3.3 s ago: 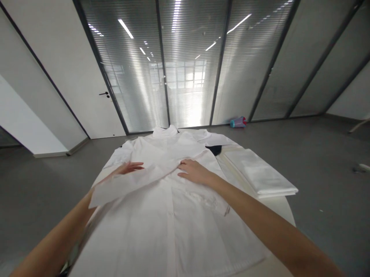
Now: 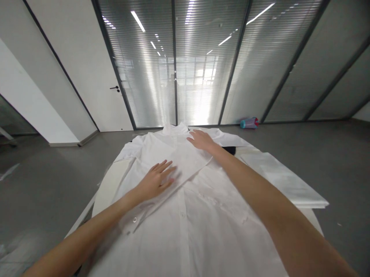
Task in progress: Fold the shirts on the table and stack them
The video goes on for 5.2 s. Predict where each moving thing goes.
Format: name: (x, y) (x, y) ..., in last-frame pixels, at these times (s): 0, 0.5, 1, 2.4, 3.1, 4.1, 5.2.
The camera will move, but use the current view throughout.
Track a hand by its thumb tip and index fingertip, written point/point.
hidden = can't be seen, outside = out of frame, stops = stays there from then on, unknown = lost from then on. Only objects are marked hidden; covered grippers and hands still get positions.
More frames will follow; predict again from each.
white long-sleeved button-up shirt: (179, 191) (179, 191) (179, 191) hidden (177, 181) (182, 180) (182, 181)
left hand: (172, 181)/(176, 169) (178, 191)/(181, 172) (180, 193)/(181, 172) unknown
right hand: (188, 138)/(190, 135) (193, 142)/(197, 138) (201, 145)/(203, 141) unknown

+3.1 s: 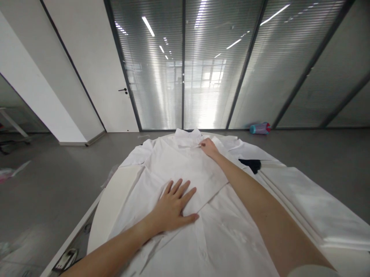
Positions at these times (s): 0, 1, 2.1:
left hand: (197, 219)/(197, 190) (189, 149)/(185, 149) (189, 149)/(186, 143)
right hand: (201, 145)/(198, 144) (192, 151)/(193, 146) (192, 148)/(195, 144)

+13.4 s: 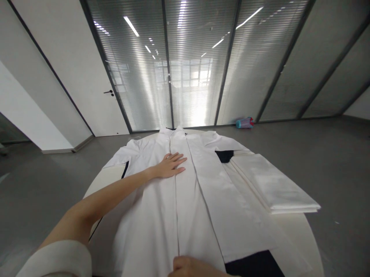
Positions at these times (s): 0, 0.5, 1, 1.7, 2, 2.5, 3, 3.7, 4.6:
white long-sleeved button-up shirt: (173, 192) (174, 190) (175, 195) (174, 204) (171, 206) (169, 210) (169, 210) (169, 208) (167, 188)
left hand: (183, 168)/(187, 160) (173, 141)/(171, 138) (190, 170)/(194, 163) (193, 180)/(196, 171) (190, 176)/(192, 174) (180, 199)/(186, 195) outside outside (135, 222)/(139, 227)

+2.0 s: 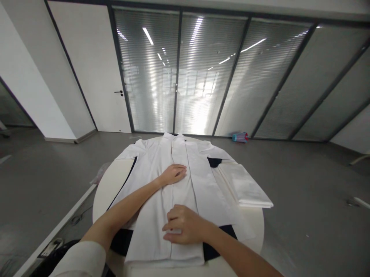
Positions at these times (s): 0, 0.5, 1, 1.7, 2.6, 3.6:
white long-sleeved button-up shirt: (170, 191) (169, 191) (169, 191) (169, 190) (169, 177) (170, 187)
left hand: (185, 173)/(187, 172) (177, 185)/(181, 185) (156, 263)/(175, 243) (127, 242)/(153, 230) (148, 194)/(148, 200) (156, 202)/(172, 188)
right hand: (162, 242)/(164, 234) (176, 203)/(176, 207) (189, 214)/(184, 216) (201, 234)/(189, 227) (193, 194)/(191, 201) (188, 237)/(174, 230)

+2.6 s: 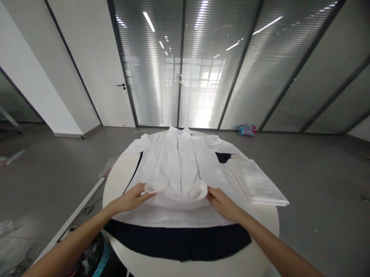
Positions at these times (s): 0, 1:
white long-sleeved button-up shirt: (178, 173) (179, 184)
left hand: (157, 191)/(156, 197) (166, 200)/(181, 185)
right hand: (203, 191)/(201, 198) (199, 235)/(184, 228)

